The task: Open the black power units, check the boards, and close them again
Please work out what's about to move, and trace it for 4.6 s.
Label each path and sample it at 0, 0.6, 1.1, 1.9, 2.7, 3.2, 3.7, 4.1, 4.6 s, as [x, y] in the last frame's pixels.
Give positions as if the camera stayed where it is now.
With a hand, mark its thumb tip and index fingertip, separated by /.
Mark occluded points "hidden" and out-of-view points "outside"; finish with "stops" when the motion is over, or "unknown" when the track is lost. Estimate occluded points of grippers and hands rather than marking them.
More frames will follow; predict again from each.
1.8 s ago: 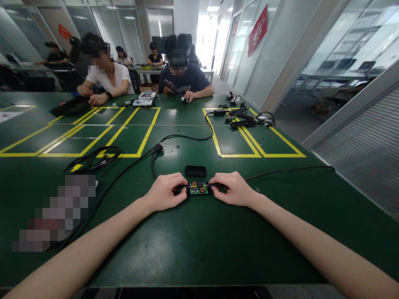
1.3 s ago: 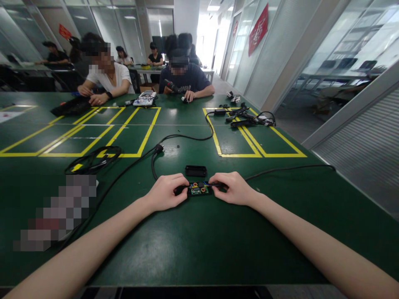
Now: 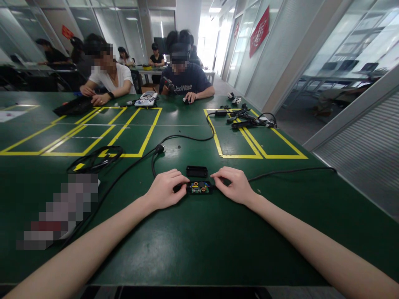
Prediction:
black plastic top cover: [197, 172] [197, 175] [198, 176] [199, 181] [200, 183] [201, 187] [201, 189] stops
left hand: [184, 184]/[187, 185] [184, 179]/[188, 177] [187, 178]/[186, 179] [182, 169]/[186, 176] [194, 192]/[195, 181] [194, 193]/[197, 186] [198, 196]/[196, 188] [202, 198]/[194, 191] [203, 202]/[198, 187]
right hand: [214, 179]/[209, 181] [207, 177]/[208, 175] [207, 178]/[206, 172] [213, 176]/[206, 174] [207, 196]/[198, 181] [206, 192]/[198, 184] [202, 198]/[197, 186] [202, 199]/[198, 187] [205, 197]/[197, 186]

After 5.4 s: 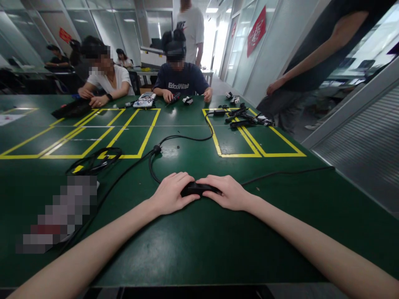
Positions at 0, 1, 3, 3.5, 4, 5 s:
circuit board with black cables: hidden hidden [276, 152] [281, 149] [255, 152] [203, 190]
black plastic top cover: [199, 188] [207, 180] hidden hidden hidden [201, 179]
black plastic bottom shell: [199, 193] [207, 186] hidden hidden hidden [201, 207]
left hand: [199, 196]/[193, 187] [196, 192]/[198, 174] [195, 199]/[200, 192] [195, 199]/[201, 192] [196, 198]/[201, 192] [201, 208]/[200, 179]
right hand: [202, 193]/[194, 185] [209, 187]/[198, 174] [284, 147]/[284, 146] [274, 149]/[287, 140] [245, 157]/[248, 154] [205, 195]/[199, 184]

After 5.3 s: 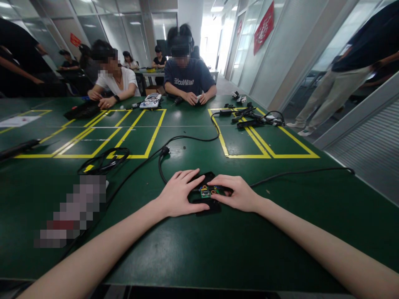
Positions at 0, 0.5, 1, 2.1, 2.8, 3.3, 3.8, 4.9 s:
circuit board with black cables: [209, 192] [208, 191] [207, 185] [207, 178] [206, 179] [206, 177] [207, 174] [207, 191]
black plastic top cover: [207, 178] [203, 174] [205, 175] [204, 168] stops
black plastic bottom shell: [208, 208] [208, 208] [208, 197] [209, 191] stops
left hand: [208, 209]/[205, 177] [206, 203]/[203, 179] [194, 183]/[196, 180] [192, 180]/[197, 179] [191, 179]/[196, 177] [190, 178]/[196, 175] [190, 176]/[193, 176] [189, 188]/[188, 192]
right hand: [211, 196]/[206, 187] [210, 197]/[203, 181] [215, 189]/[206, 181] [212, 184]/[206, 171] [218, 187]/[211, 171] [216, 187]/[210, 171] [225, 177]/[226, 180] [222, 186]/[226, 190]

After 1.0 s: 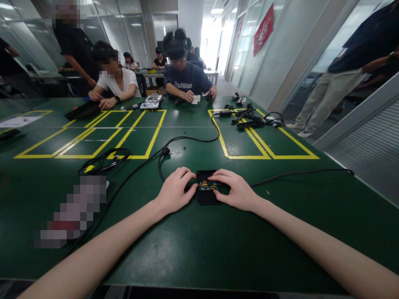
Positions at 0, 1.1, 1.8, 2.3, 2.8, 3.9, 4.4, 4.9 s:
circuit board with black cables: [207, 186] [208, 179] [206, 179] [206, 178] [207, 175] [207, 191] [206, 183] [206, 183]
black plastic bottom shell: [208, 198] [209, 192] [208, 192] [208, 192] [209, 194] [209, 194] [207, 187] [208, 187]
left hand: [194, 184]/[196, 180] [192, 180]/[197, 179] [191, 179]/[196, 178] [190, 179]/[196, 176] [190, 177]/[193, 176] [189, 188]/[188, 192] [189, 180]/[191, 183] [193, 181]/[198, 182]
right hand: [215, 190]/[206, 182] [212, 185]/[206, 172] [218, 188]/[211, 172] [216, 188]/[210, 172] [225, 177]/[226, 181] [222, 187]/[226, 191] [220, 181]/[215, 180] [220, 183]/[213, 182]

